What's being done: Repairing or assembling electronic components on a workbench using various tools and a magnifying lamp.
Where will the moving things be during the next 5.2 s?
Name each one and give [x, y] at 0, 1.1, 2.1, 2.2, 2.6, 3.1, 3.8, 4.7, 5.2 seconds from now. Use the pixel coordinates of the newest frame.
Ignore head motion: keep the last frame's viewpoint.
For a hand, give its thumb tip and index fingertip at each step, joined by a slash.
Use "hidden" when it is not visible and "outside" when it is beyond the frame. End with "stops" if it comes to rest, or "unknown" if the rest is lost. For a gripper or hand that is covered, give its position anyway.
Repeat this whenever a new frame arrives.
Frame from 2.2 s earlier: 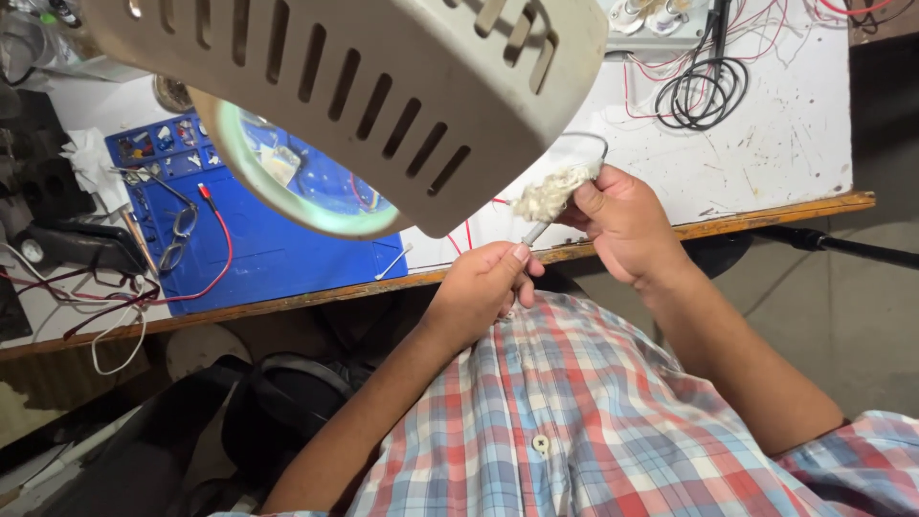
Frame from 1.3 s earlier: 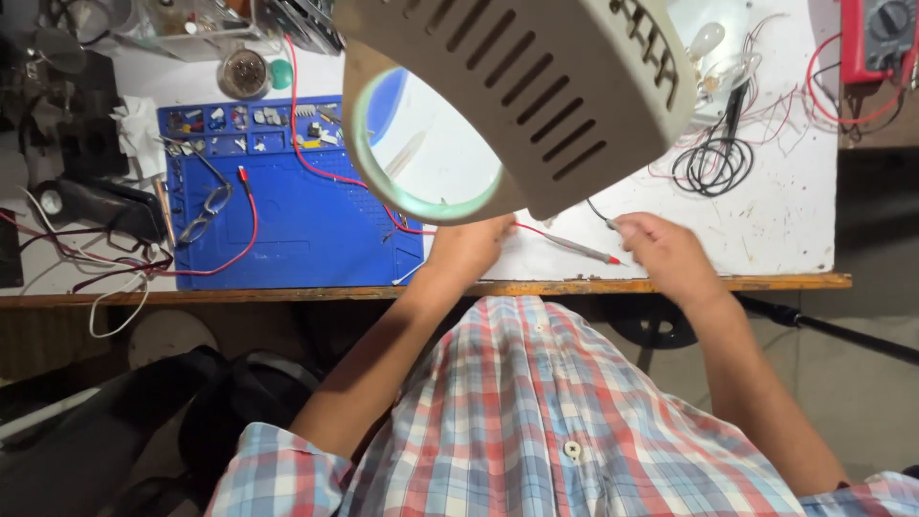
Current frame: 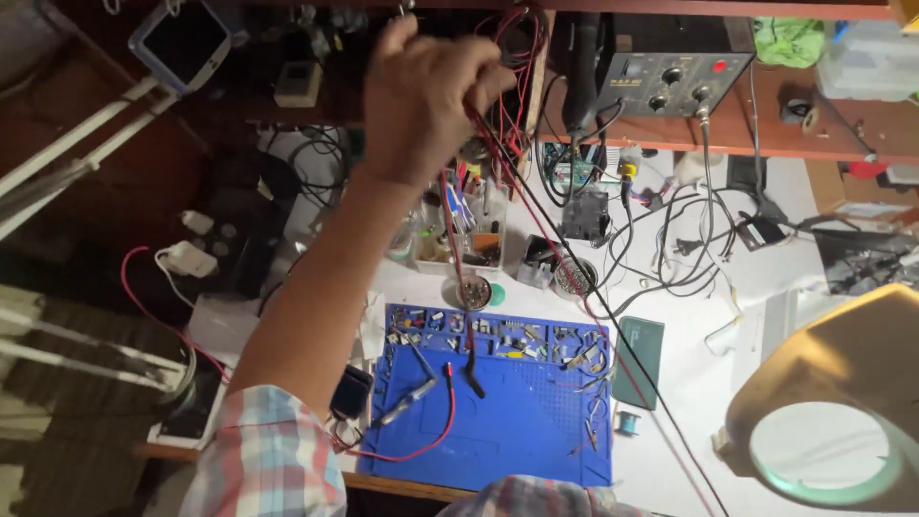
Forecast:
red and black test leads: [495, 141] [671, 497] outside outside outside outside [495, 441] [209, 5] [241, 37]
left hand: [516, 76]/[492, 73] [660, 481]/[650, 512] outside outside outside outside [485, 458]/[484, 405] outside [248, 67]/[232, 36]

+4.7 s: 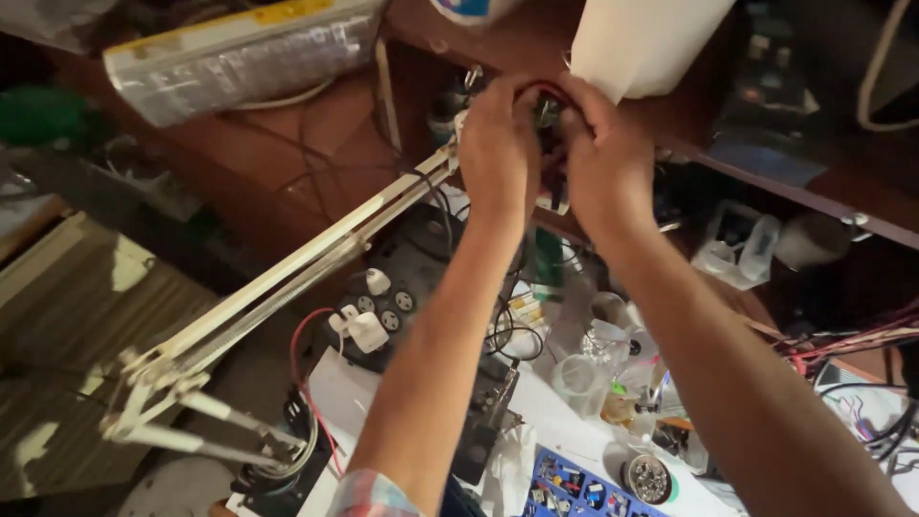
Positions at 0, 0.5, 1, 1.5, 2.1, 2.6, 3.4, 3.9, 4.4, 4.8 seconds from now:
red and black test leads: [546, 103] [536, 131] [520, 127] hidden hidden hidden hidden hidden hidden hidden
phone in dark blue flip case: outside outside outside outside outside outside [442, 509] outside outside outside
left hand: [524, 94]/[535, 82] [524, 160]/[519, 122] [475, 377]/[478, 367] outside outside outside outside outside outside outside
right hand: [572, 112]/[558, 79] [558, 170]/[561, 115] [701, 509]/[708, 464] outside outside outside outside/[483, 516] outside outside outside

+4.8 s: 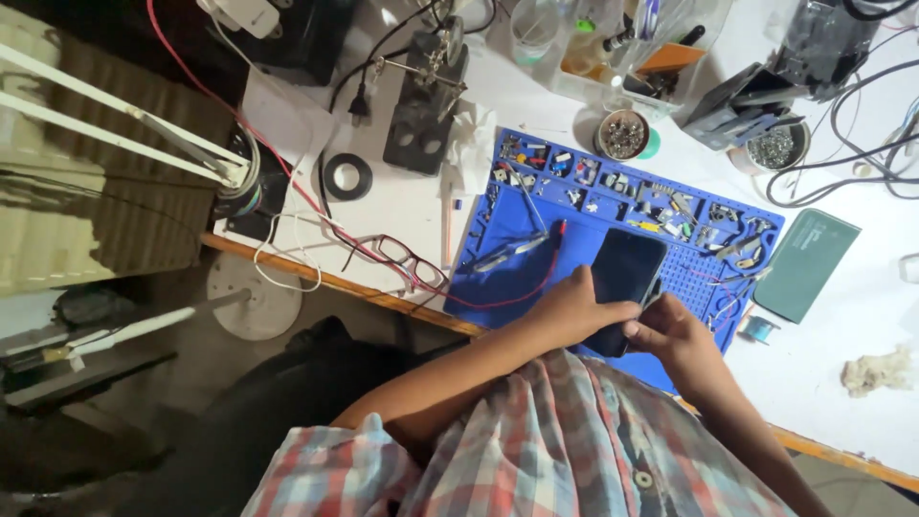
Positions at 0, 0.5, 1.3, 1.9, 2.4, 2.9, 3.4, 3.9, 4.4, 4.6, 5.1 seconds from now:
phone in dark blue flip case: [622, 284] [609, 299] stops
thin pencil-like tool: [447, 230] [450, 192] [569, 225] [642, 24] outside hidden hidden hidden hidden hidden hidden
left hand: [642, 310]/[591, 284] [469, 195]/[464, 197] [570, 184]/[560, 154] [612, 27]/[610, 45] outside [607, 180]/[604, 196] [599, 205]/[601, 208] [608, 190]/[611, 186] [629, 61]/[615, 85] outside outside
right hand: [626, 328]/[636, 314] [655, 343]/[657, 327] [638, 338]/[637, 327] [636, 316]/[633, 340] [638, 316]/[631, 337] [638, 315]/[625, 329] [637, 316]/[624, 333] [637, 315]/[624, 334] [638, 314]/[627, 333] stops

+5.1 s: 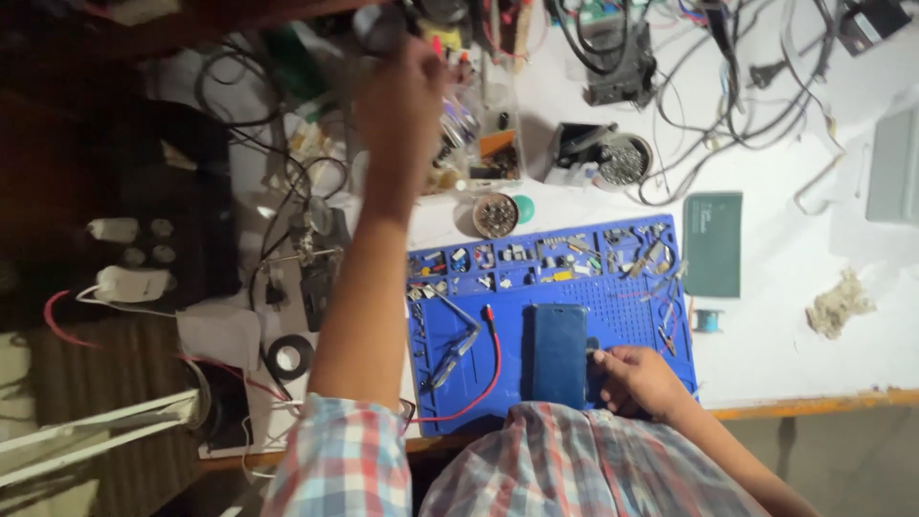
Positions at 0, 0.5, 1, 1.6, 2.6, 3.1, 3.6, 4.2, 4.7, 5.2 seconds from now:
small blue solder spool: [707, 322] [707, 322] [707, 322] [707, 322] [707, 322] [707, 322] [702, 329] [613, 359] [494, 159] [475, 178]
left hand: [435, 62]/[431, 60] [436, 53]/[441, 57] [465, 81]/[468, 68] [449, 63]/[449, 68] [437, 52]/[421, 44] [531, 385]/[527, 375] [607, 441]/[594, 427] [641, 379]/[610, 338] [505, 172]/[479, 142] [515, 241]/[479, 223]
right hand: [596, 353]/[601, 375] [598, 352]/[595, 374] [594, 353]/[602, 378] [595, 351]/[604, 378] [593, 358]/[589, 374] [588, 369]/[582, 376] [709, 336]/[719, 315] [657, 402]/[644, 358] [712, 327]/[708, 337] [715, 323]/[713, 337]

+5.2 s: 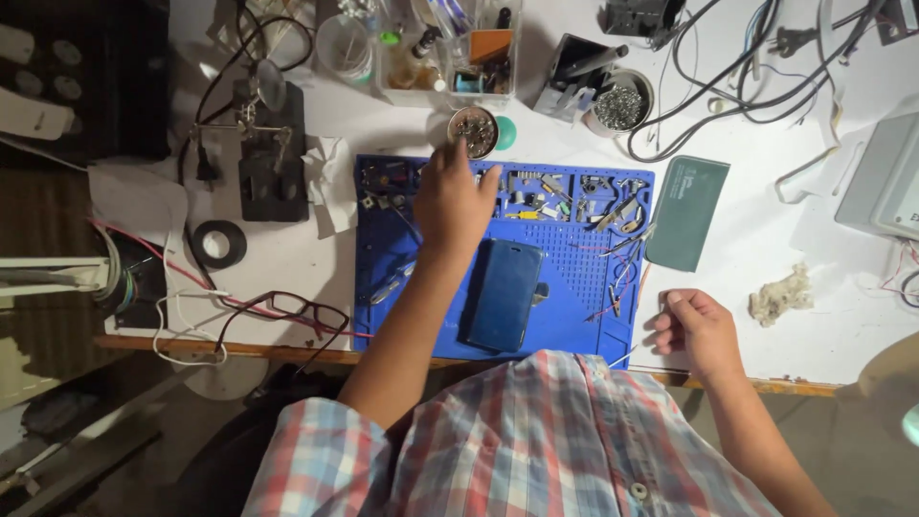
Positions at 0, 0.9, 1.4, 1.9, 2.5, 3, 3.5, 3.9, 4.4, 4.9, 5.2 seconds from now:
round brown tin of screws: [472, 131] [398, 56] [397, 68] [397, 68] [397, 68] [431, 64] [500, 55] [510, 62] stops
small round green lid: [504, 134] [504, 134] [503, 134] [509, 137] [484, 68] [479, 67] hidden hidden hidden hidden hidden
flat dark green case: [685, 213] [685, 213] [685, 213] [685, 213] [685, 213] [685, 213] [685, 213] [685, 213] [717, 226] [757, 243] [757, 243]
left hand: [495, 165]/[460, 137] [430, 75]/[370, 21] [519, 149]/[490, 136] [507, 149]/[497, 129] [474, 39]/[456, 23] [455, 85]/[406, 30] [514, 90]/[466, 35] [578, 283]/[568, 252] [547, 335]/[538, 310] [497, 398]/[484, 383] [427, 387]/[416, 368]
right hand: [672, 293]/[666, 306] [671, 295]/[663, 306] [671, 295]/[661, 305] [670, 294]/[660, 303] [669, 296]/[660, 305] [669, 296]/[660, 303] [668, 297]/[660, 303] [670, 292]/[662, 292] [703, 244]/[706, 254] [656, 136]/[663, 156] [644, 150]/[645, 107]

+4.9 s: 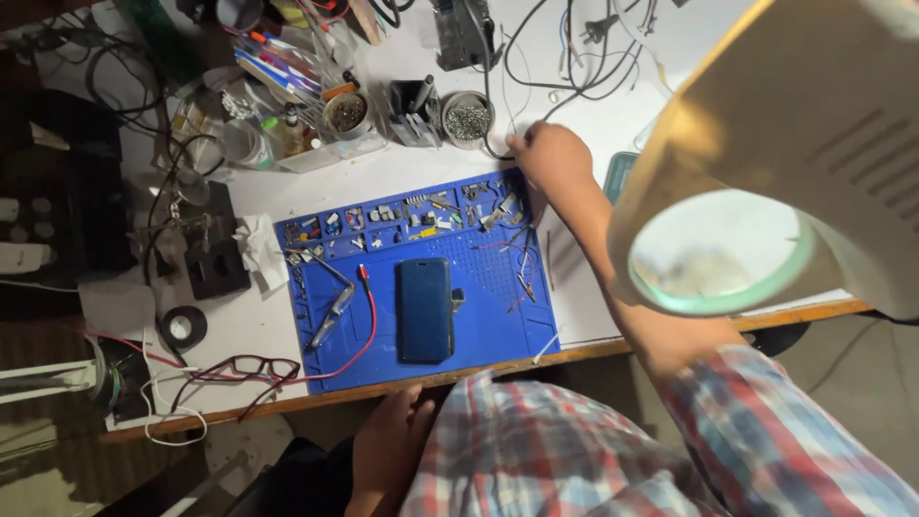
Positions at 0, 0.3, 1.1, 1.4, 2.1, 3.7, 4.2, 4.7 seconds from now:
wooden workbench drawer: hidden hidden hidden hidden [419, 334] [347, 417] [328, 405] hidden
left hand: [429, 403]/[424, 395] [381, 414]/[374, 401] [483, 323]/[496, 322] [405, 400]/[411, 388] [406, 336]/[411, 318] [337, 433]/[357, 415] [298, 410]/[320, 359] outside/[485, 515]
right hand: [510, 136]/[530, 151] [491, 149]/[493, 116] [482, 380]/[482, 365] [606, 311]/[602, 305] [632, 272]/[637, 285] [635, 281]/[638, 296] [640, 278]/[643, 293] [630, 260]/[638, 267]

